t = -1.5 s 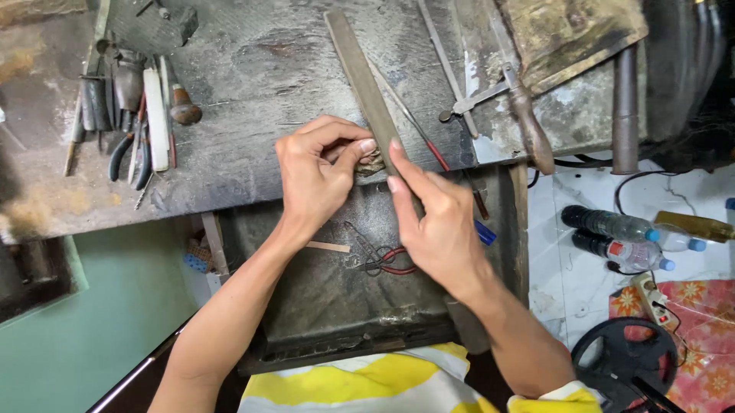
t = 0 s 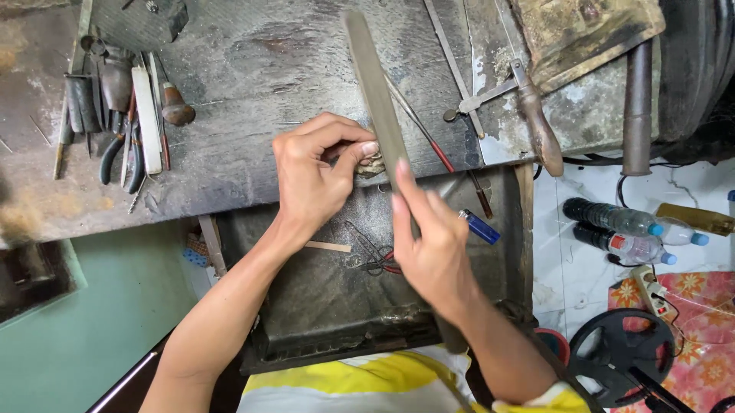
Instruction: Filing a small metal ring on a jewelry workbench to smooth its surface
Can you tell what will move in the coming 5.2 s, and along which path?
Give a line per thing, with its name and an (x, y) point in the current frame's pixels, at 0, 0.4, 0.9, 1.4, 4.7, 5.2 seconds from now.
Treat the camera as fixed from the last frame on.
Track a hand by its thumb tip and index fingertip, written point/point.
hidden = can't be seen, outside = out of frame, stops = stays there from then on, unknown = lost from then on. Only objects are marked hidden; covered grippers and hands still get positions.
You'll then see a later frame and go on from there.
large flat metal file: (400, 177) (417, 233) (407, 182) (404, 258) (432, 228) (432, 228)
small silver ring: (378, 149) (377, 149) (378, 151) (376, 147) (333, 157) (335, 158)
left hand: (373, 140)/(373, 142) (370, 145)/(371, 143) (370, 145)/(373, 139) (369, 142)/(370, 135) (338, 164)/(327, 163) (339, 166)/(331, 162)
right hand: (395, 202)/(400, 167) (411, 268)/(422, 243) (406, 193)/(396, 160) (400, 283)/(403, 261) outside unknown

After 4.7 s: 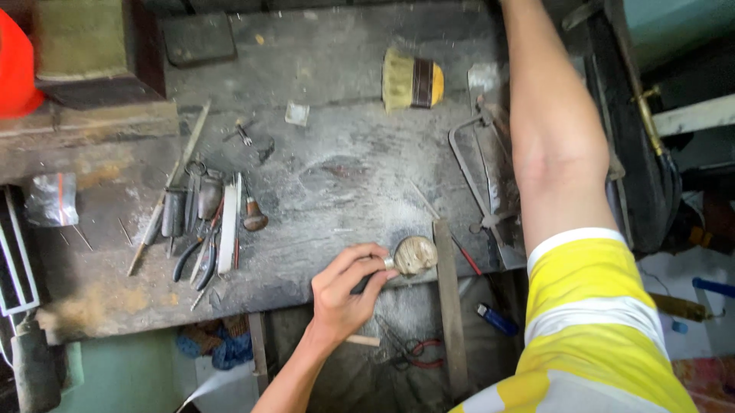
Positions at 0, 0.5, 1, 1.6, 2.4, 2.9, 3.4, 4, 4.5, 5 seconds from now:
small silver ring: (389, 263) (390, 263) (389, 266) (408, 306) (393, 265) (397, 262) (400, 268) (412, 296) stops
left hand: (393, 268)/(385, 267) (393, 270)/(388, 266) (393, 271)/(388, 270) (417, 311)/(410, 314) (398, 274)/(388, 273) (402, 269)/(393, 269) (403, 278)/(395, 272) (417, 301)/(402, 299) (418, 306)/(412, 287) (416, 304)/(412, 283)

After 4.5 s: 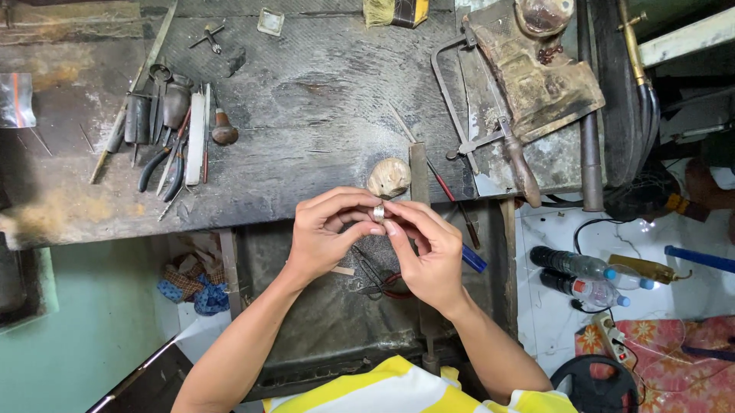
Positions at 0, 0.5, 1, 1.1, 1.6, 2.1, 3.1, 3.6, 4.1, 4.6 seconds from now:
large flat metal file: (425, 259) (425, 259) (425, 259) (425, 259) (425, 259) (423, 266) (421, 278) (414, 288) (404, 247) (410, 174)
small silver ring: (379, 213) (380, 211) (381, 215) (374, 211) (397, 183) (395, 182) (401, 177) (401, 174) stops
left hand: (382, 223)/(377, 204) (381, 223)/(377, 202) (384, 223)/(378, 215) (385, 219)/(377, 212) (406, 193)/(393, 187) (399, 191)/(392, 181) (406, 189)/(400, 179) (401, 182)/(400, 177) (398, 180)/(399, 178) (406, 177)/(404, 181)
right hand: (389, 221)/(384, 204) (393, 218)/(390, 205) (398, 222)/(395, 211) (407, 225)/(403, 214) (448, 266)/(443, 260) (420, 291)/(443, 261) (431, 312)/(430, 282) (425, 320)/(422, 291) (411, 278)/(413, 252) (423, 215)/(419, 187)

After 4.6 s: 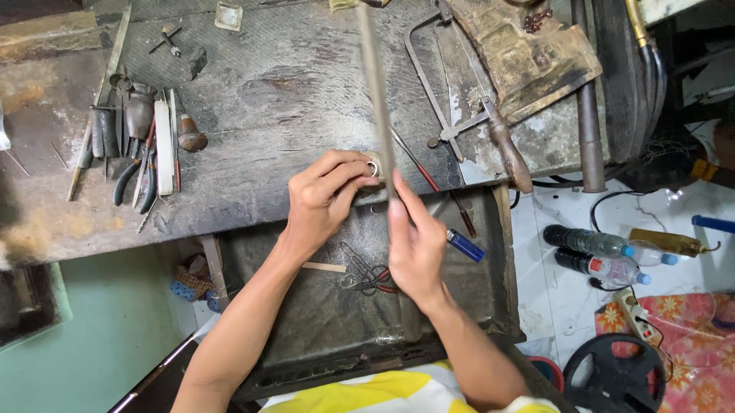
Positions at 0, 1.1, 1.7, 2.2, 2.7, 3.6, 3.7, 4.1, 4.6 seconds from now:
large flat metal file: (388, 168) (402, 211) (379, 172) (400, 284) (381, 164) (381, 168) (388, 173) (396, 287) (385, 173)
right hand: (400, 212)/(393, 182) (402, 253)/(407, 225) (387, 218)/(382, 189) (405, 320)/(402, 293) (385, 193)/(382, 163) (387, 204)/(388, 173) (395, 217)/(397, 187) (399, 321)/(403, 294) (397, 212)/(390, 184)

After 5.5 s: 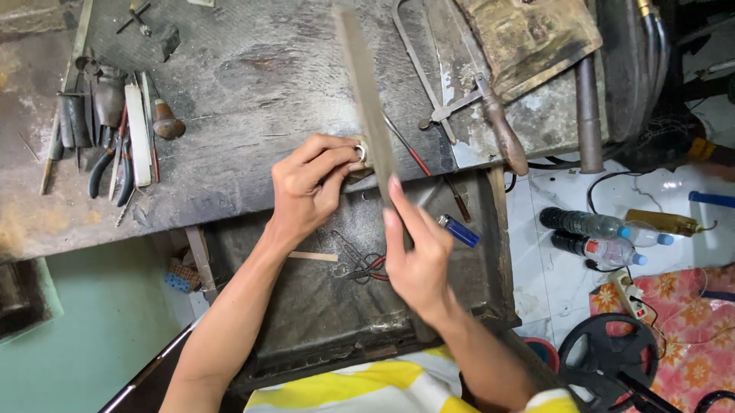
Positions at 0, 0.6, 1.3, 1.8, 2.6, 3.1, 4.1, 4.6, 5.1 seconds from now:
large flat metal file: (385, 172) (385, 199) (389, 258) (393, 195) (375, 157) (390, 267) (386, 230) (399, 206) (378, 180)
right hand: (393, 211)/(387, 184) (387, 240)/(391, 211) (389, 291)/(395, 264) (401, 228)/(396, 198) (386, 187)/(378, 159) (393, 301)/(398, 274) (388, 265)/(389, 241) (404, 244)/(401, 216) (385, 215)/(378, 190)

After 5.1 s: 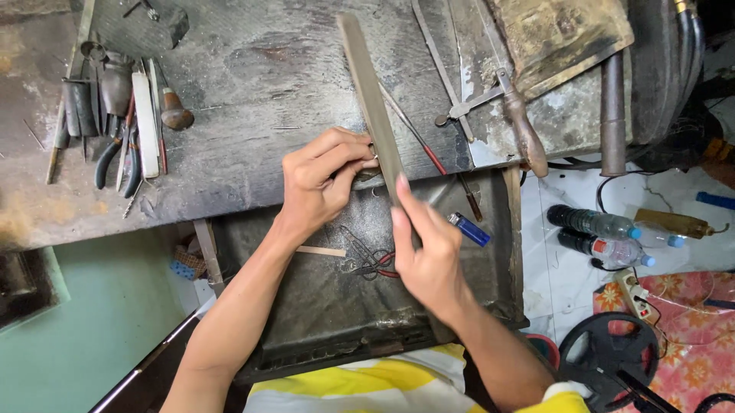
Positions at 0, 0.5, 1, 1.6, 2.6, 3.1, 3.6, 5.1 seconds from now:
large flat metal file: (393, 177) (405, 250) (390, 160) (398, 248) (392, 190) (408, 235) (390, 160) (404, 259)
right hand: (399, 214)/(393, 187) (407, 288)/(414, 260) (395, 196)/(396, 160) (398, 280)/(404, 254) (400, 226)/(393, 199) (408, 276)/(416, 245) (394, 196)/(397, 161) (406, 290)/(407, 267)

